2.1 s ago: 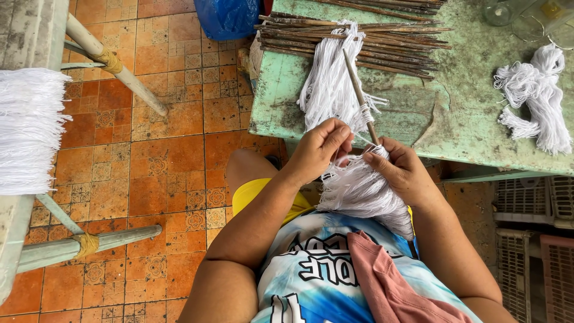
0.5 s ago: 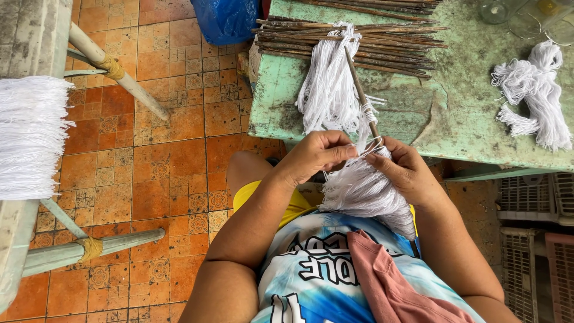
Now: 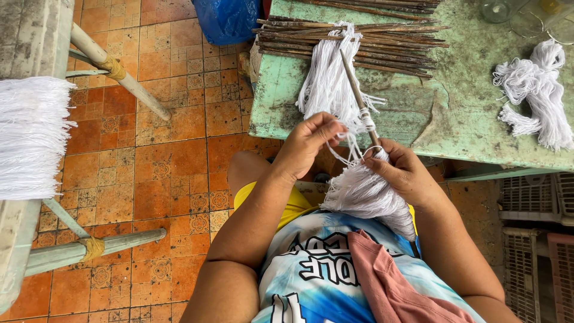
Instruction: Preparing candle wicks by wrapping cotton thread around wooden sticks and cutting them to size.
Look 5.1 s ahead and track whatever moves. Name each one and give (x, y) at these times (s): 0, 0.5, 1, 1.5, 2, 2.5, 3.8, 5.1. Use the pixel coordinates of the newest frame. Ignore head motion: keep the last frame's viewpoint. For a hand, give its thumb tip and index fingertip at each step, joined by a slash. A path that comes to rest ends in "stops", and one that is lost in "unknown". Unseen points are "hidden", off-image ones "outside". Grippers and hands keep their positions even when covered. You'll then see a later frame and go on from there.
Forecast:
pointed wooden stick: (371, 131) (358, 137) (348, 141) (338, 147) (342, 144) (341, 157) (370, 129) (377, 142)
large bundle of white wicks: (368, 195) (362, 195) (355, 195) (349, 199) (356, 196) (359, 205) (376, 168) (383, 201)
long brown wooden stick: hidden hidden hidden hidden hidden hidden outside (235, 29)
small bunch of white wicks: (353, 136) (347, 142) (331, 142) (321, 152) (327, 150) (310, 165) (356, 98) (358, 127)
left hand: (339, 123)/(343, 125) (324, 128)/(325, 133) (269, 141)/(272, 143) (321, 164)/(332, 154) (232, 161)/(229, 163) (318, 112)/(347, 123) (353, 6)/(349, 5) (251, 41)/(252, 35)
right hand: (366, 161)/(364, 158) (370, 158)/(356, 161) (347, 163)/(342, 148) (338, 167)/(334, 172) (345, 161)/(345, 174) (338, 159)/(330, 161) (372, 119)/(357, 105) (382, 136)/(342, 124)

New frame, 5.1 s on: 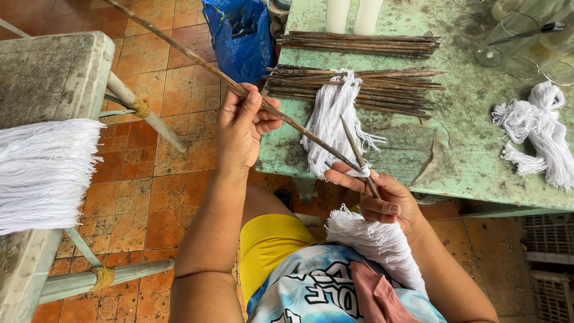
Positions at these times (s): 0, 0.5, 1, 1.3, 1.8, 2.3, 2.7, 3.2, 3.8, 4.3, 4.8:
pointed wooden stick: (370, 183) (377, 183) (379, 183) (392, 175) (397, 173) (370, 185) (370, 204) (397, 181) (396, 177) (390, 182) (390, 180)
large bundle of white wicks: (378, 242) (379, 240) (381, 241) (385, 237) (387, 231) (379, 240) (389, 245) (396, 227) (396, 238) (393, 245) (392, 243)
long brown wooden stick: (238, 88) (246, 98) (247, 102) (277, 135) (373, 157) (269, 67) (331, 68) (351, 78) (354, 86) stops
small bunch of white wicks: (345, 172) (349, 173) (351, 172) (357, 167) (364, 172) (266, 139) (283, 141) (321, 122) (324, 128) stops
left hand: (253, 95)/(254, 90) (258, 102)/(258, 97) (258, 105)/(258, 100) (301, 133)/(297, 135) (231, 146)/(175, 132) (237, 118)/(237, 97) (272, 94)/(280, 79) (327, 81)/(334, 74) (393, 221)/(394, 214) (384, 213)/(385, 209) (393, 222)/(393, 214)
right hand: (376, 178)/(337, 166) (381, 172)/(343, 161) (384, 172)/(346, 162) (424, 164)/(370, 139) (402, 156)/(379, 140) (367, 200)/(354, 182) (384, 238)/(366, 229) (398, 195)/(400, 201) (399, 196)/(397, 199) (390, 200)/(387, 204) (393, 194)/(388, 195)

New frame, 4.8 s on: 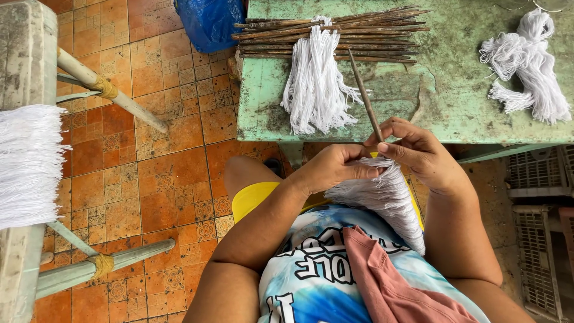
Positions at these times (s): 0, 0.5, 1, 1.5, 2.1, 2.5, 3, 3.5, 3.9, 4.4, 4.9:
pointed wooden stick: (376, 128) (362, 147) (341, 135) (349, 123) (359, 119) (358, 116) (355, 118) (348, 122) (355, 117) stops
large bundle of white wicks: (381, 193) (372, 196) (363, 192) stops
small bunch of white wicks: (370, 163) (339, 131) (305, 152) (341, 138) (342, 134) (341, 135) (332, 141) (323, 137) (328, 141) stops
left hand: (382, 172)/(381, 164) (337, 135)/(346, 141) (256, 172)/(261, 174) (352, 151)/(343, 107) (337, 133)/(338, 130) (331, 132)/(337, 131) (325, 125)/(328, 124) (314, 98)/(317, 108) (329, 131)/(329, 131) (326, 121)/(330, 128) (328, 125)/(329, 124)
right hand: (380, 143)/(375, 145) (364, 182)/(357, 169) (338, 148)/(332, 141) (347, 138)/(343, 136) (356, 131)/(355, 133) (354, 132)/(353, 133) (352, 134)/(350, 134) (343, 137)/(342, 141) (349, 134)/(351, 136) stops

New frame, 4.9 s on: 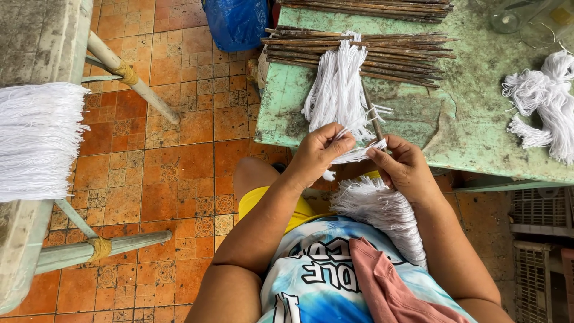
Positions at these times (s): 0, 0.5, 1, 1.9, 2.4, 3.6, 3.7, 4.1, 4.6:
small bunch of white wicks: (353, 154) (355, 151) (351, 154) (350, 149) (349, 141) (356, 136) (354, 132) (353, 139) (356, 135)
left hand: (353, 139)/(354, 139) (358, 150)/(355, 148) (348, 126)/(348, 132) (349, 128)/(351, 134) (348, 120)/(352, 126) (357, 130)/(355, 136) (352, 121)/(352, 131) (360, 155)/(356, 155) (360, 139)/(356, 155)
right hand: (370, 152)/(372, 154) (370, 151)/(372, 153) (369, 152)/(368, 158) (367, 155)/(370, 157) (361, 159)/(363, 160) (369, 155)/(369, 157) stops

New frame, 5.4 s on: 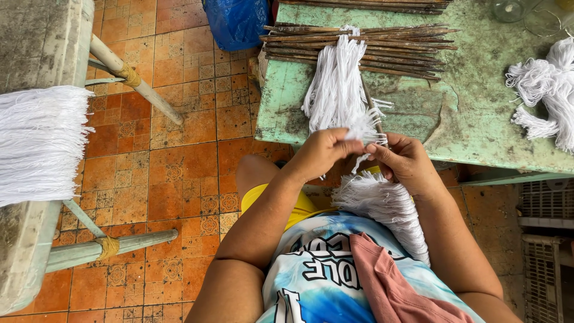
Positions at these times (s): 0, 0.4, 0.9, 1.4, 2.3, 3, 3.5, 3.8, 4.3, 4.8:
pointed wooden stick: (379, 130) (376, 133) (380, 134) (381, 135) (383, 136) (395, 137) (378, 144) (382, 141) (373, 142) (369, 145)
small bunch of white wicks: (359, 131) (356, 130) (358, 132) (359, 132) (361, 130) (351, 141) (363, 140) (364, 139) (356, 144) (356, 147)
left hand: (358, 144)/(360, 152) (361, 147)/(367, 144) (356, 151)/(356, 151) (357, 148)/(357, 155) (356, 140)/(356, 146) (264, 173)/(264, 174) (363, 164)/(358, 142) (358, 157)/(357, 151) (337, 112)/(339, 116) (349, 104)/(349, 108)
right hand: (372, 148)/(373, 153) (374, 148)/(369, 151) (371, 155)/(370, 151) (370, 153)/(370, 153) (367, 157)/(372, 158) (378, 154)/(384, 154) (362, 157)/(368, 157) (367, 149)/(372, 154) (363, 148)/(370, 162) (359, 155)/(364, 167)

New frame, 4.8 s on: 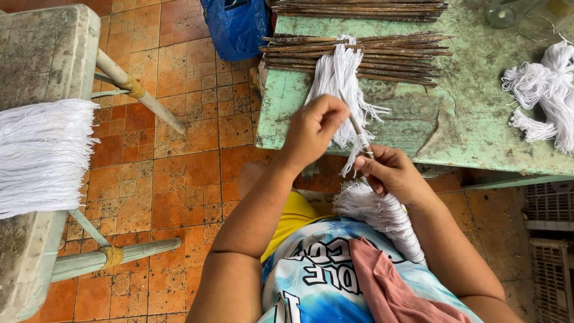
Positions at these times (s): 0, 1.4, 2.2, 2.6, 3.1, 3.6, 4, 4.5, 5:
pointed wooden stick: (368, 151) (363, 162) (379, 158) (382, 157) (380, 160) (377, 158) (375, 158) stops
small bunch of white wicks: (354, 153) (346, 157) (352, 155) (361, 156) (357, 152) (355, 149) (356, 151) (353, 144) (348, 139)
left hand: (346, 111)/(347, 114) (356, 193)/(355, 181) (358, 180)/(360, 171) (367, 183)/(363, 172) (360, 166)/(354, 167) (359, 157)/(356, 163) (361, 164)/(352, 163) (361, 156)/(349, 159) (353, 145)/(348, 153)
right hand: (357, 160)/(363, 172) (365, 190)/(367, 174) (371, 178)/(371, 171) (382, 168)/(378, 167) (370, 178)/(372, 170) (368, 176)/(371, 173) (365, 177)/(371, 174) (381, 168)/(372, 173) (388, 183)/(377, 155)

